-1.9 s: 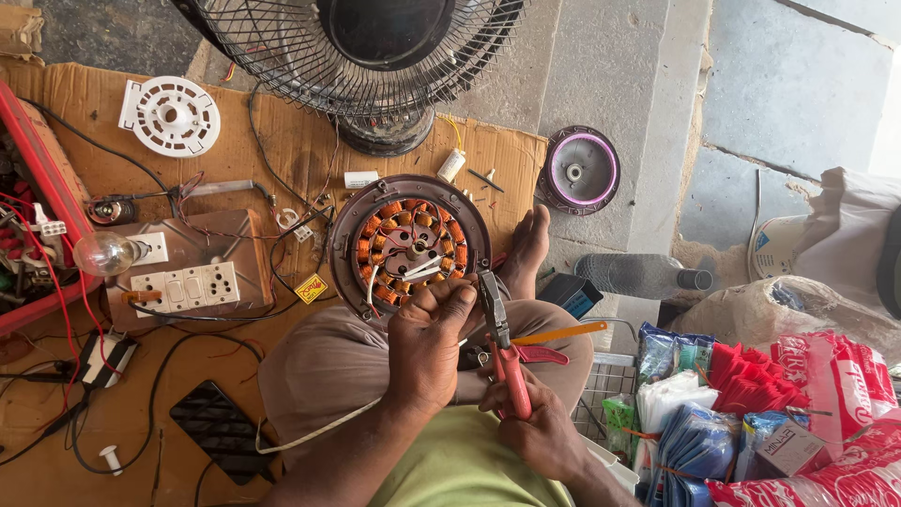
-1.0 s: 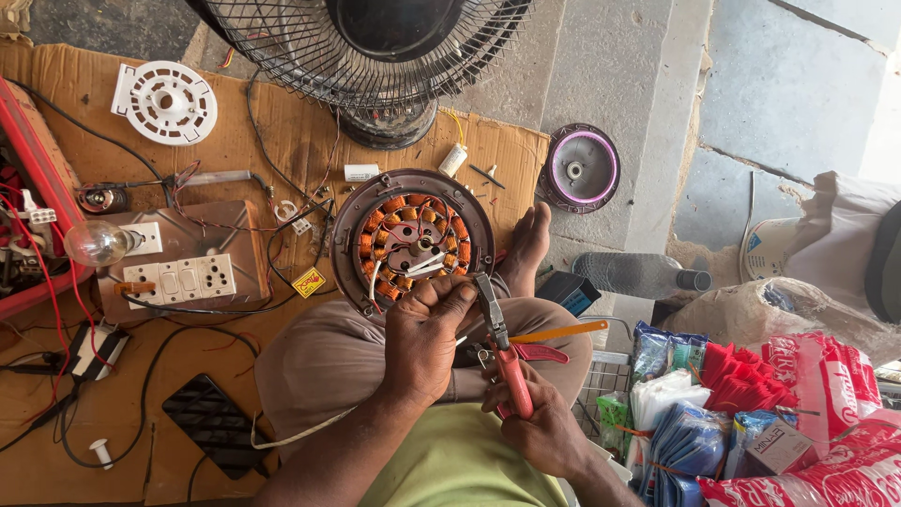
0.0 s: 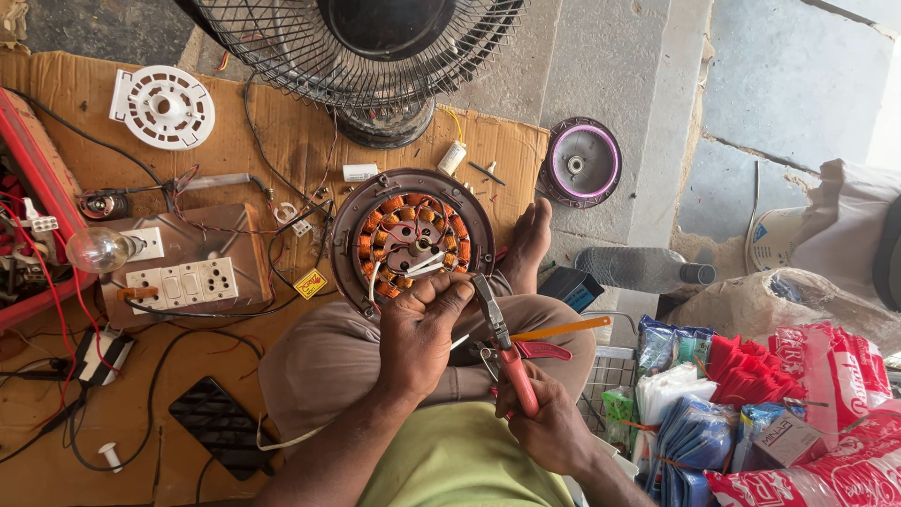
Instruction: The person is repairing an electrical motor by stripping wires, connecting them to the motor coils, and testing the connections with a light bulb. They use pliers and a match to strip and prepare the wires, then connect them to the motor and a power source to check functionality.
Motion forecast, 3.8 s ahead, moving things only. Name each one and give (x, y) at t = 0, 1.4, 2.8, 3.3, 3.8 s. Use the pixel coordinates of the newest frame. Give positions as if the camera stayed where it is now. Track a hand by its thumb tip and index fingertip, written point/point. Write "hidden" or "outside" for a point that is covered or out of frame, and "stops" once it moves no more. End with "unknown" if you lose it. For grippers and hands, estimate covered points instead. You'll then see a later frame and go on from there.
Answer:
red-handled pliers: (507, 346) (507, 351) (538, 247) (507, 221) (507, 221)
thin dark lead wire: (470, 280) (469, 284) hidden hidden (506, 322)
left hand: (465, 288)/(476, 281) (463, 290)/(467, 287) (437, 365)/(435, 345) (479, 344)/(482, 331) (504, 338)/(507, 321)
right hand: (516, 422)/(508, 415) (524, 431)/(503, 410) (561, 295)/(562, 268) (552, 277)/(548, 264) (523, 327)/(515, 315)

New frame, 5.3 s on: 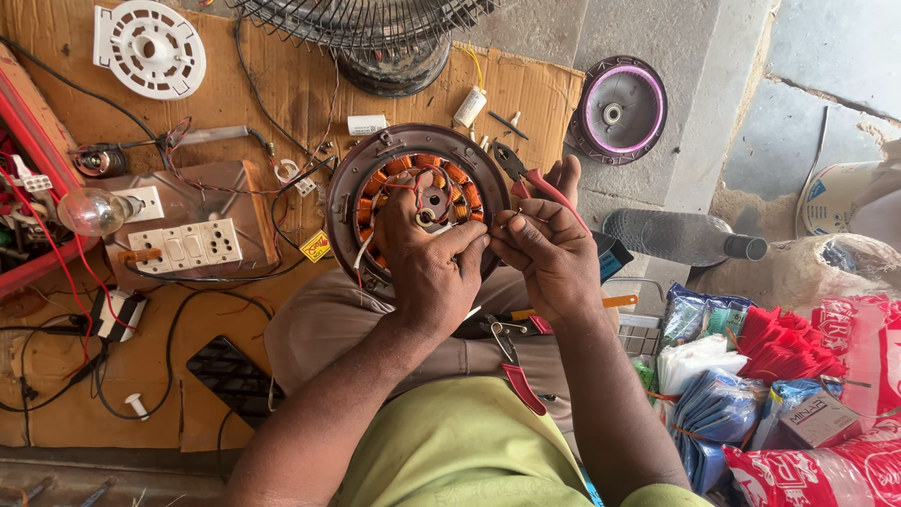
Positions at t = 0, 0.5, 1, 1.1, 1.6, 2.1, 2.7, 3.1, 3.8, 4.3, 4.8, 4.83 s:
thin dark lead wire: (493, 225) (493, 229) (492, 230) (492, 230) (491, 232) (492, 232) (492, 232) (490, 231) (482, 238) stops
left hand: (485, 237)/(481, 231) (486, 240)/(483, 234) (485, 240)/(482, 234) (483, 239)/(482, 234) (485, 242)/(481, 237) (487, 243)/(481, 236) (484, 241)/(481, 235) (479, 239)/(479, 231) (458, 246)/(470, 221) (464, 252)/(468, 232) (475, 251)/(468, 242) (474, 249)/(468, 243)
right hand: (519, 218)/(516, 205) (520, 220)/(518, 207) (519, 222)/(517, 208) (517, 223)/(517, 211) (523, 223)/(520, 206) (518, 224)/(516, 211) (510, 228)/(513, 213) (499, 241)/(511, 222) (491, 252)/(508, 214) (498, 247)/(498, 235) (499, 249)/(503, 234) (499, 249)/(505, 231)

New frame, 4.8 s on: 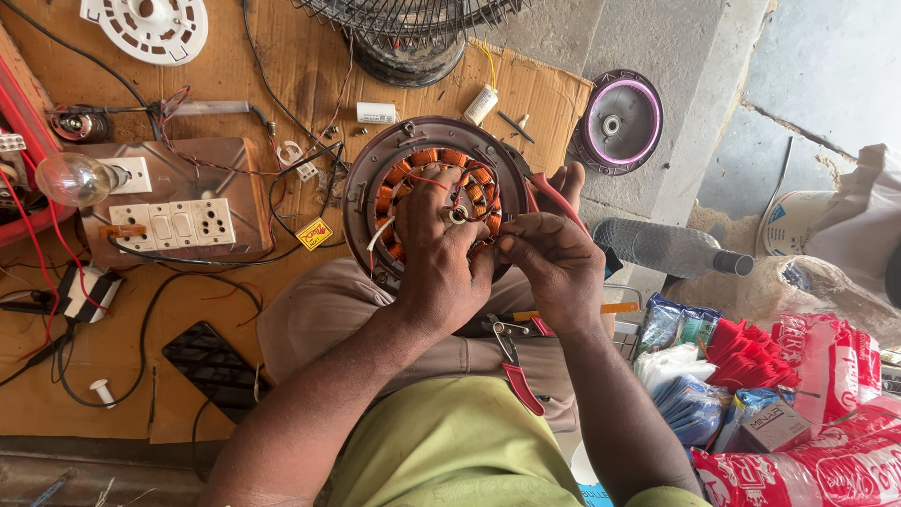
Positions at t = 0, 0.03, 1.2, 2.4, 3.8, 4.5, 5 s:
left hand: (487, 244)/(480, 236) (486, 243)/(480, 237) (485, 241)/(482, 234) (485, 241)/(482, 239) (481, 237)/(483, 225) (481, 233)/(481, 218) (476, 236)/(480, 215)

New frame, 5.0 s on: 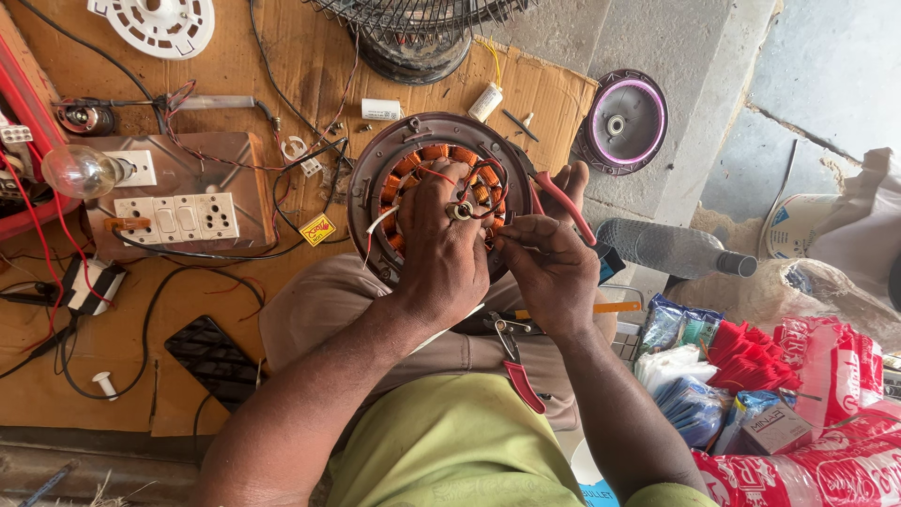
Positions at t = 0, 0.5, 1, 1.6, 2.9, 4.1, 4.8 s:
thin dark lead wire: (493, 231) (487, 234) (492, 236) (497, 233) (488, 257) (498, 246) (497, 243)
left hand: (479, 232)/(484, 211) (476, 231)/(481, 210) (474, 227)/(478, 208) (478, 233)/(482, 219) (466, 237)/(477, 199) (485, 242)/(481, 235) (483, 239)/(479, 236)
right hand: (506, 246)/(511, 228) (498, 249)/(503, 231) (501, 253)/(510, 214) (506, 240)/(507, 226) (493, 280)/(501, 268) (507, 257)/(510, 247) (506, 252)/(506, 244)

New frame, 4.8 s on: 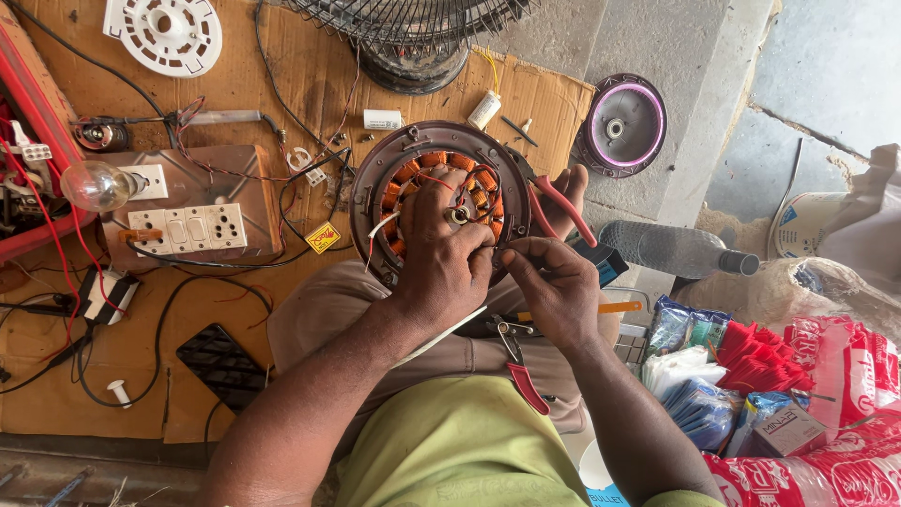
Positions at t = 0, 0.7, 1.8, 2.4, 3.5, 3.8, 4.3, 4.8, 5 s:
thin dark lead wire: (498, 249) (497, 245) (496, 248) (497, 243) (502, 242) (507, 238) (500, 211) (492, 180) (492, 180)
left hand: (484, 246)/(480, 242) (486, 246)/(482, 239) (478, 242)/(484, 222) (489, 247)/(491, 237) (486, 241)/(490, 239) (484, 245)/(494, 238) (484, 264)/(490, 251) (115, 269)/(109, 260) (188, 279)/(183, 259)
right hand: (508, 258)/(508, 249) (506, 252)/(511, 244) (509, 266)/(518, 244) (502, 253)/(504, 248) (510, 249)/(509, 248) (532, 240)/(528, 240) (551, 253)/(545, 240) (552, 269)/(549, 251) (552, 275)/(551, 258)

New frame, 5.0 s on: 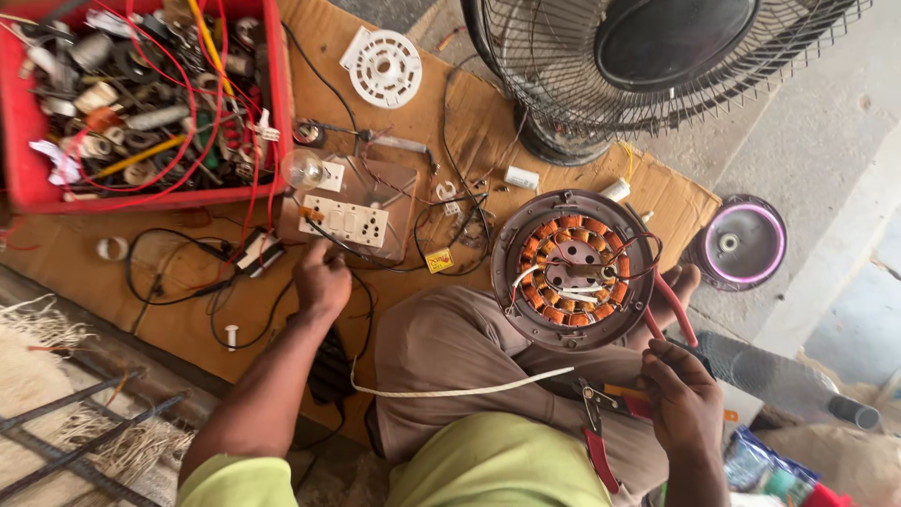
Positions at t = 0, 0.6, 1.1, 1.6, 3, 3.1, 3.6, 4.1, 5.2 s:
yellow matchbox: (439, 261) (439, 261) (439, 261) (439, 261) (508, 353) (542, 370) (581, 370) (580, 358) (590, 377)
orange electrical plug: (311, 214) (311, 214) (322, 214) (299, 219) (343, 225) stops
left hand: (331, 258)/(335, 241) (330, 239)/(312, 232) (329, 210)/(302, 210) (320, 239)/(282, 228) (529, 363)/(524, 339) (560, 387)/(547, 360) (599, 400)/(584, 359) (589, 387)/(587, 350) (596, 411)/(603, 338)
right hand: (652, 361)/(654, 344) (649, 362)/(651, 347) (648, 361)/(647, 347) (642, 360)/(642, 344) (589, 398)/(589, 372) (569, 408)/(569, 375) (608, 384)/(598, 366) (626, 374)/(608, 360) (598, 400)/(581, 396)

